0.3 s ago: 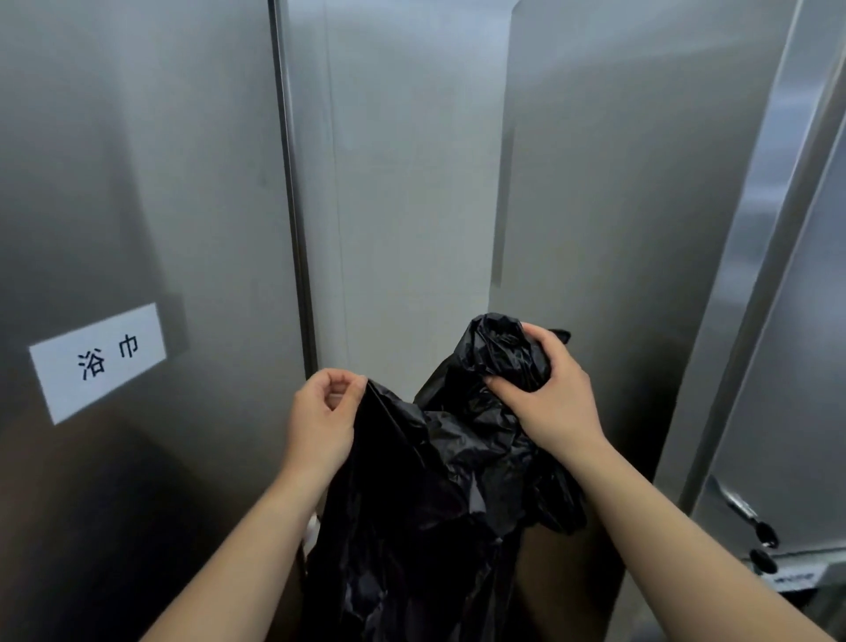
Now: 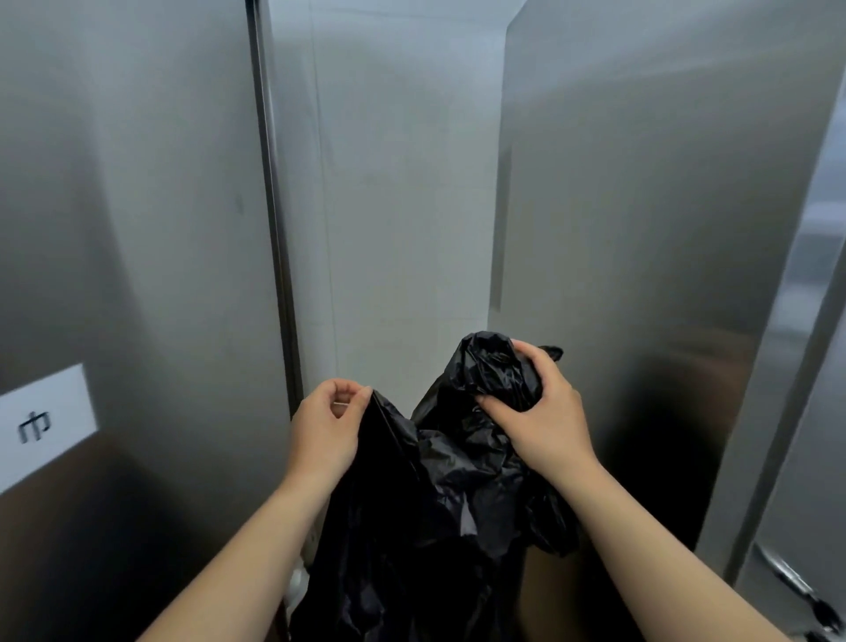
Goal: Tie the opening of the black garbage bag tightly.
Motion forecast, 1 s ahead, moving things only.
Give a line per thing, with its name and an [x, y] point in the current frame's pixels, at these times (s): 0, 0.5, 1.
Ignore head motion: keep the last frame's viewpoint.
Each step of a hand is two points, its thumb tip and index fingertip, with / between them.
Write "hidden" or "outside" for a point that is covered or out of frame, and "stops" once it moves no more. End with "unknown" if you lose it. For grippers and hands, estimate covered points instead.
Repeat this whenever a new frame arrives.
black garbage bag: [436, 496] [409, 457] [393, 494]
left hand: [365, 388]/[362, 396] [366, 379]/[365, 384] [362, 445]/[355, 437]
right hand: [477, 400]/[499, 349] [434, 375]/[450, 341] [403, 431]/[424, 396]

